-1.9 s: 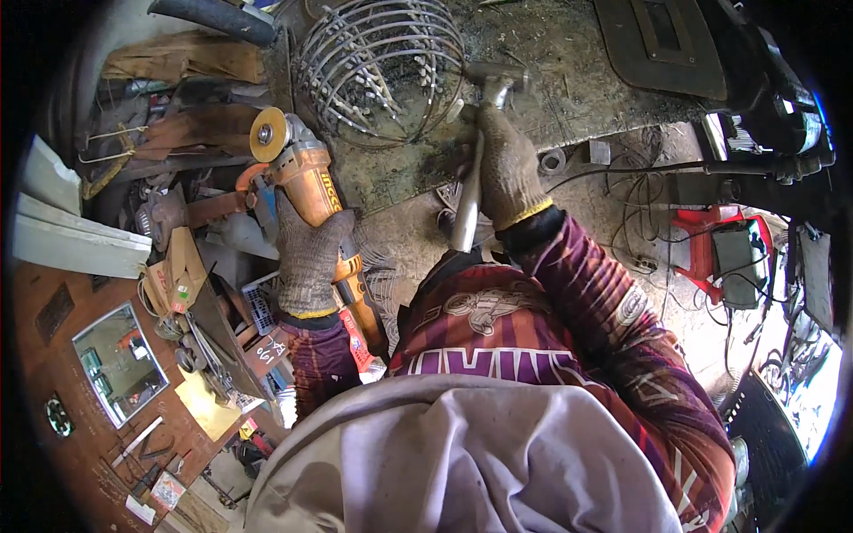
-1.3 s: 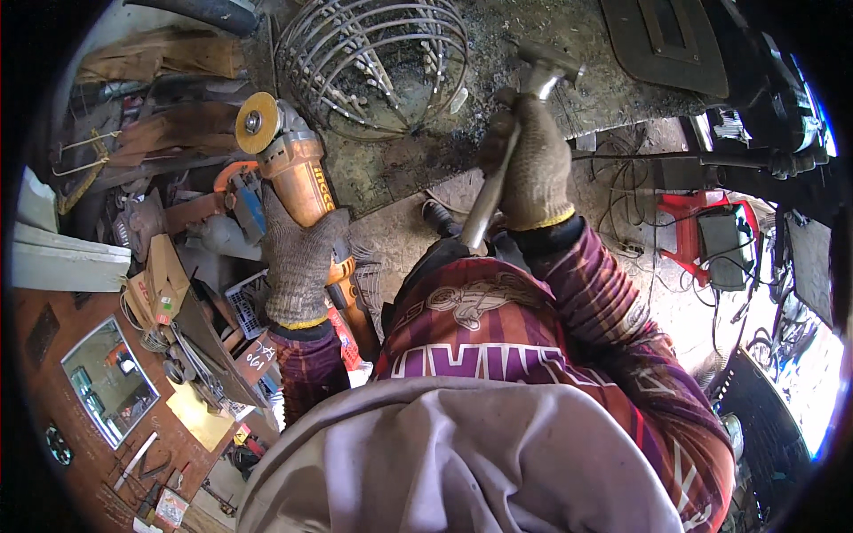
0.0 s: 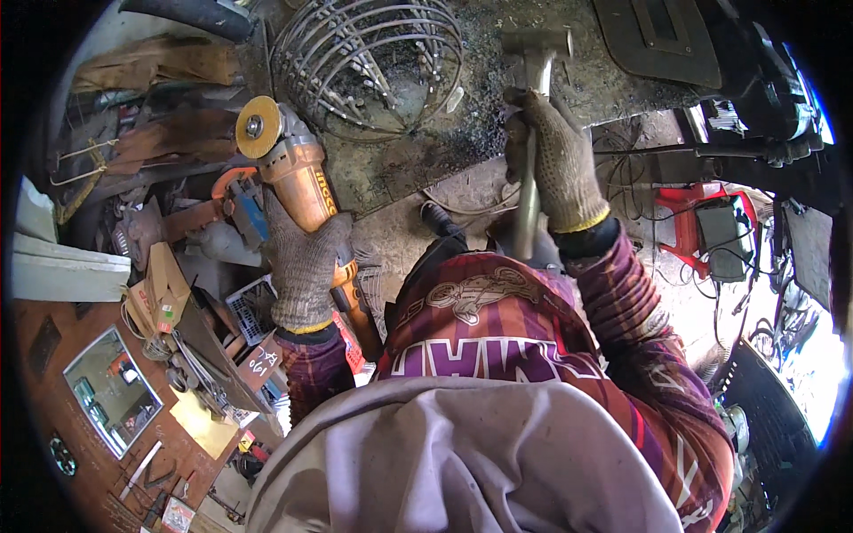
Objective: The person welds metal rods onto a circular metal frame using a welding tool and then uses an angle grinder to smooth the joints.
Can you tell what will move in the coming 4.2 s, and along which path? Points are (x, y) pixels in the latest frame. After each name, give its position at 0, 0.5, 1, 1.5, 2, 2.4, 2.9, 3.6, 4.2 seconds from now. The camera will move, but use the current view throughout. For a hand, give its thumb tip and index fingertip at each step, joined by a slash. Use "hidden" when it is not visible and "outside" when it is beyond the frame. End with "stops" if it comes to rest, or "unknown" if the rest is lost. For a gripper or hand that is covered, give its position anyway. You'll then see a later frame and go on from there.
orange angle grinder: (312, 213) (304, 225) (303, 235) (302, 233) (299, 235) (302, 233) (301, 235) (306, 232) (311, 230)
metal-handled hammer: (533, 133) (501, 144) (491, 129) (487, 120) (480, 120) (479, 126) (494, 152) (503, 139) (501, 128)
left hand: (343, 216)/(285, 182) (330, 227)/(275, 187) (333, 231)/(275, 198) (333, 228)/(273, 194) (328, 227)/(280, 201) (335, 221)/(281, 197) (328, 217)/(284, 191) (337, 225)/(280, 196) (338, 219)/(275, 186)
right hand: (533, 98)/(508, 98) (536, 146)/(520, 113) (525, 119)/(515, 97) (525, 127)/(509, 110) (517, 115)/(505, 100) (522, 118)/(512, 109) (524, 135)/(508, 116) (540, 142)/(519, 116) (524, 112)/(502, 88)

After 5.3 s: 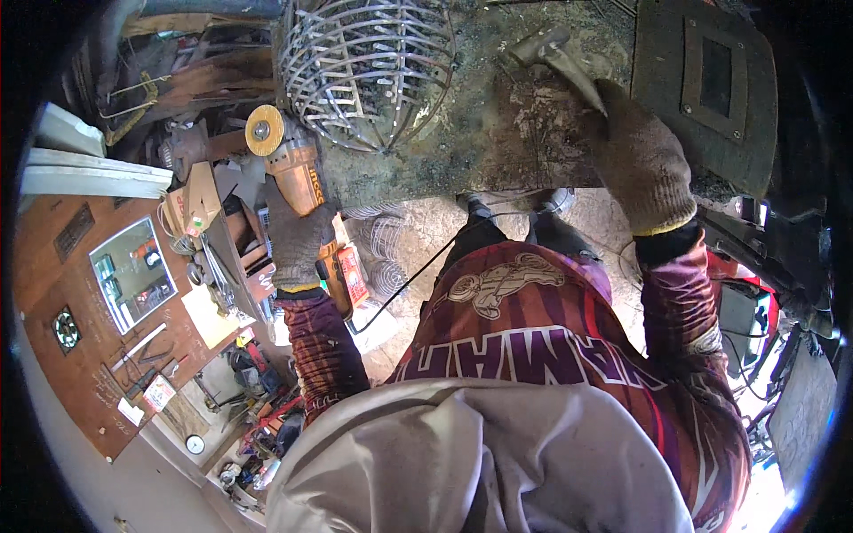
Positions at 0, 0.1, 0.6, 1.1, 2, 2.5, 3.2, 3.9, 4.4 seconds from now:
orange angle grinder: (308, 208) (307, 206) (305, 205) (301, 198) (458, 89) (502, 79) (534, 34) (555, 56) (559, 55)
metal-handled hammer: (584, 87) (588, 86) (578, 89) (585, 76) (607, 86) (615, 120) stops
left hand: (333, 204)/(290, 169) (333, 203)/(290, 169) (334, 200)/(289, 164) (327, 195)/(288, 179) (502, 94)/(462, 59) (543, 93)/(486, 53) (573, 36)/(502, 11) (457, 212)/(442, 159) (302, 118)/(243, 73)
right hand: (586, 116)/(592, 93) (590, 109)/(597, 86) (580, 120)/(591, 84) (584, 108)/(597, 76) (582, 152)/(621, 91) (491, 232)/(519, 151) (513, 210)/(565, 107) (564, 206)/(599, 164) (471, 243)/(510, 213)

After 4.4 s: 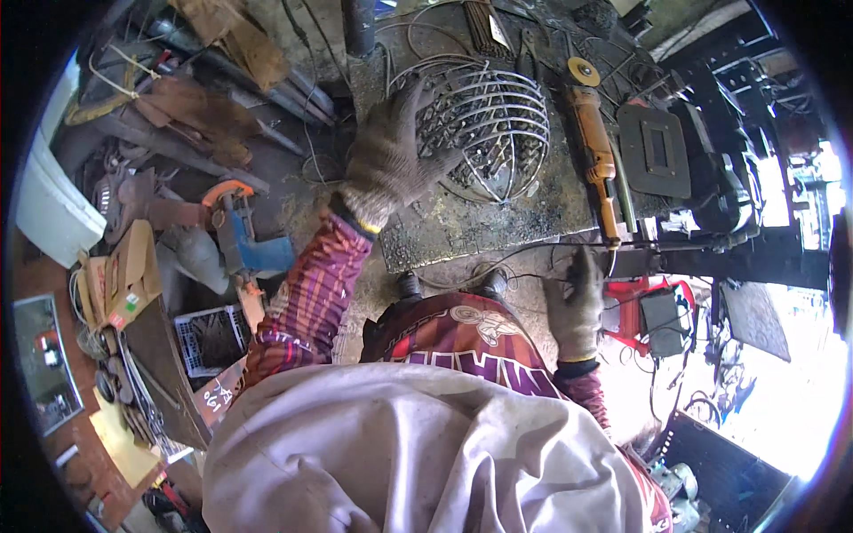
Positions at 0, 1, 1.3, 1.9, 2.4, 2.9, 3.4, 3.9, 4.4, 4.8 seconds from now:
curved metal rod: hidden hidden hidden hidden hidden hidden hidden (431, 32) (497, 6) (524, 49)
left hand: (455, 151)/(420, 77) (500, 183)/(487, 104) (500, 194)/(491, 118) (462, 215)/(459, 187) (477, 231)/(481, 210) (397, 71)/(397, 63) (428, 33)/(423, 24) (442, 63)/(439, 55) (443, 11)/(441, 5) (435, 38)/(439, 43)
right hand: (552, 279)/(586, 245) (535, 322)/(563, 299) (542, 325)/(568, 303) (506, 372)/(512, 364) (521, 346)/(519, 349) (507, 343)/(513, 339) (483, 379)/(488, 379) (488, 374)/(489, 374) (479, 369)/(483, 370) (531, 298)/(545, 286)

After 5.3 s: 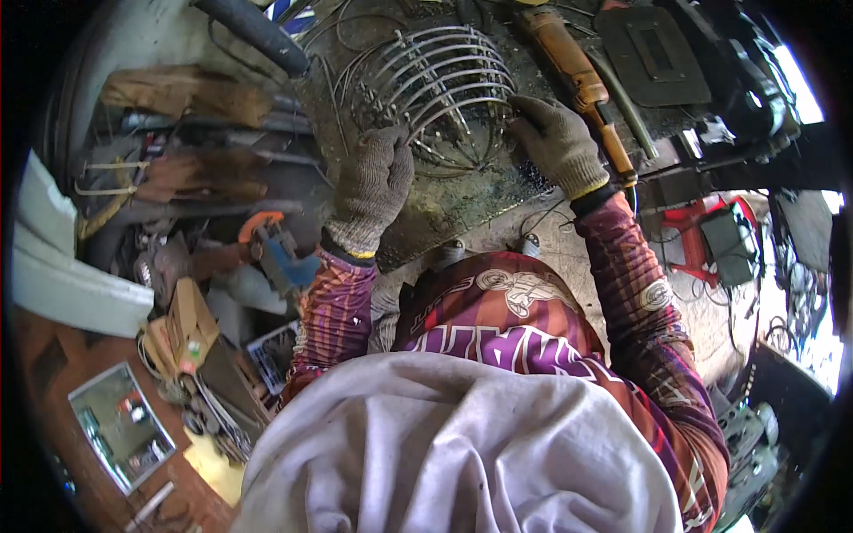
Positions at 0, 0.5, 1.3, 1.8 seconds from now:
curved metal rod: (453, 104) (437, 117) (444, 113) (440, 110)
left hand: (403, 148)/(402, 131) (377, 192)/(368, 180) (394, 171)/(381, 164) (397, 173)/(376, 171)
right hand: (514, 118)/(514, 100) (506, 111)/(508, 100) (549, 129)/(546, 114) (512, 115)/(511, 105)

